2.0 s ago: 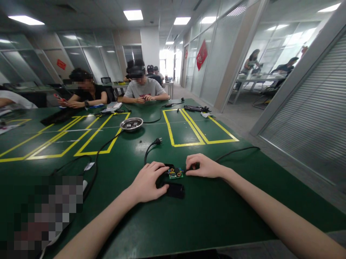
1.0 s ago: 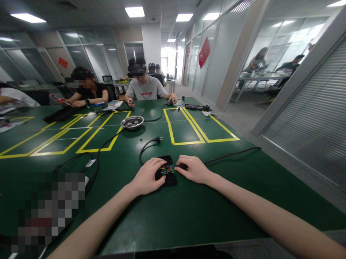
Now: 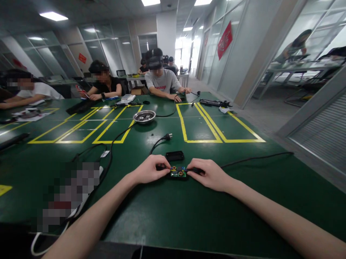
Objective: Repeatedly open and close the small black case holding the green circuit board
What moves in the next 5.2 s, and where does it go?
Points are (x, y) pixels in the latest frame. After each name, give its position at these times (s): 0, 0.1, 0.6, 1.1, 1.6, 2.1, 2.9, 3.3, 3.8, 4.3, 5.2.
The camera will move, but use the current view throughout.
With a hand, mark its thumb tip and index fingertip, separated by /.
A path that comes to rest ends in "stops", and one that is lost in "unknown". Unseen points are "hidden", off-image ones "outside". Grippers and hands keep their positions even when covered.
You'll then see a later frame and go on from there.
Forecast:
black plastic case lid: (175, 156) (175, 156) (175, 156) (175, 156) (175, 156) (175, 156) (178, 159) (177, 158) (178, 159) (178, 161) (179, 166)
left hand: (170, 171)/(170, 173) (169, 171)/(170, 172) (170, 172)/(165, 177) (169, 173)/(167, 175) (168, 171)/(164, 175) (168, 174)/(166, 172) (166, 158)/(165, 160) (167, 159)/(166, 159) (167, 159)/(165, 160) (167, 162)/(164, 162) (164, 164)/(164, 166)
right hand: (188, 173)/(187, 174) (188, 173)/(187, 173) (187, 174)/(186, 175) (188, 174)/(184, 175) (188, 174)/(185, 176) (188, 172)/(183, 171) (186, 162)/(182, 165) (187, 162)/(183, 165) (188, 163)/(183, 166) (188, 163)/(184, 167) (188, 167)/(184, 167)

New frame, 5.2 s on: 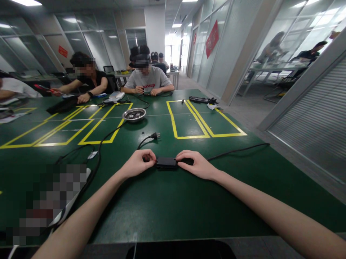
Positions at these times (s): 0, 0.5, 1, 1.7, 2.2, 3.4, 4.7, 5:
black plastic case base: (167, 169) (167, 169) (167, 169) (169, 169) (171, 168) (170, 168) (222, 128) (218, 132)
black plastic case lid: (166, 162) (167, 163) (167, 163) (169, 164) (172, 164) (170, 163) (223, 124) (219, 129)
left hand: (155, 162)/(155, 164) (159, 162)/(155, 165) (164, 160)/(161, 162) (175, 173)/(172, 159) (171, 169)/(172, 159) (172, 169)/(168, 163) (172, 176)/(174, 161) (172, 176)/(174, 161)
right hand: (178, 163)/(175, 164) (176, 168)/(174, 163) (174, 169)/(173, 161) (173, 170)/(168, 160) (172, 169)/(170, 162) (174, 167)/(172, 161) (219, 128)/(222, 120) (216, 133)/(216, 125)

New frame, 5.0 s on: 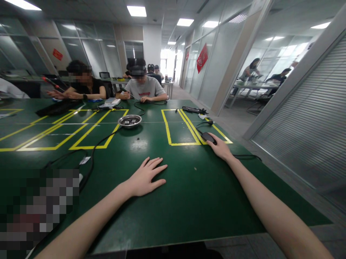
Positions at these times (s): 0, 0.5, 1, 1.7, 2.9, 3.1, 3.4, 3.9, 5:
green circuit board with attached power cord: hidden hidden (216, 138) (217, 138) (171, 171) (169, 174) (169, 175) (167, 172) (163, 168)
black plastic case base: (208, 140) (214, 141) (213, 141) (214, 141) (171, 186) stops
black plastic case lid: (209, 137) (214, 138) (215, 133) (215, 134) (167, 159) stops
right hand: (206, 141)/(206, 133) (209, 140)/(213, 136) (216, 136)/(219, 136) (211, 139)/(215, 137) (171, 176)/(167, 168) (169, 179)/(166, 171) (168, 180)/(165, 173) (172, 174)/(169, 167) (173, 167)/(173, 167)

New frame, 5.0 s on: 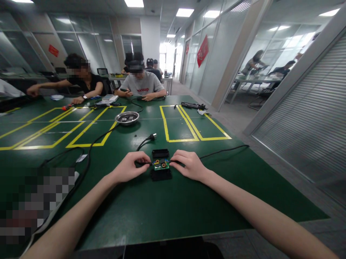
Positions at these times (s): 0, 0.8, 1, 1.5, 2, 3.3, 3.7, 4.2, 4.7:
black plastic case lid: (161, 153) (161, 153) (161, 153) (161, 153) (161, 155) (162, 158) (162, 158) (163, 163) (163, 165)
left hand: (148, 166)/(150, 166) (152, 168)/(153, 170) (151, 168)/(153, 170) (151, 168)/(153, 168) (153, 159)/(152, 158) (153, 160)/(153, 162) (153, 160)/(153, 164) (154, 161)/(154, 163) (160, 169)/(158, 165)
right hand: (170, 164)/(170, 164) (173, 167)/(170, 167) (173, 167)/(172, 169) (171, 164)/(170, 165) (169, 158)/(169, 157) (170, 158)/(171, 158) (170, 158)/(171, 158) (170, 159)/(170, 159) (168, 171)/(168, 164)

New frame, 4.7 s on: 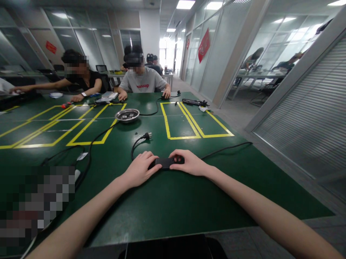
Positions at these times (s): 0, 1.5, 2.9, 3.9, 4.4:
black plastic case base: (165, 168) (164, 170) (168, 170) (218, 125) (230, 126)
black plastic case lid: (165, 163) (164, 164) (168, 166) (218, 122) (230, 122)
left hand: (162, 166)/(160, 162) (166, 172)/(167, 158) (166, 169)/(167, 163) (164, 174)/(168, 167) (164, 174)/(169, 167)
right hand: (169, 169)/(169, 162) (168, 160)/(166, 162) (170, 175)/(167, 164) (214, 125)/(219, 127) (225, 126)/(230, 124)

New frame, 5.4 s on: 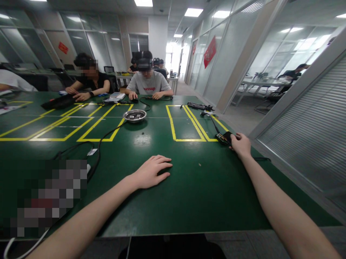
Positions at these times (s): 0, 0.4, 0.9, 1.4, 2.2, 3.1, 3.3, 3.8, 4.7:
green circuit board with attached power cord: (222, 138) (228, 136) (227, 137) (187, 151) (171, 163) (165, 166) (168, 168) (167, 167) (166, 162)
black plastic case base: (222, 142) (222, 140) (221, 139) (183, 156) (170, 172) (170, 172) (170, 172) (169, 170) (168, 165)
black plastic case lid: (229, 136) (224, 134) (219, 136) (182, 148) (168, 151) stops
left hand: (169, 174)/(174, 168) (168, 174)/(174, 168) (168, 174)/(173, 168) (169, 172)/(174, 163) (162, 171)/(169, 160) (155, 165)/(156, 166) (156, 168)/(159, 168) (156, 168)/(158, 169) (156, 162)/(156, 165)
right hand: (229, 134)/(231, 134) (221, 135)/(227, 134) (221, 138)/(226, 136) (186, 156)/(182, 148) (180, 168)/(176, 159) (177, 166)/(174, 166) (178, 167)/(175, 168) (177, 166)/(174, 167) (176, 161)/(175, 165)

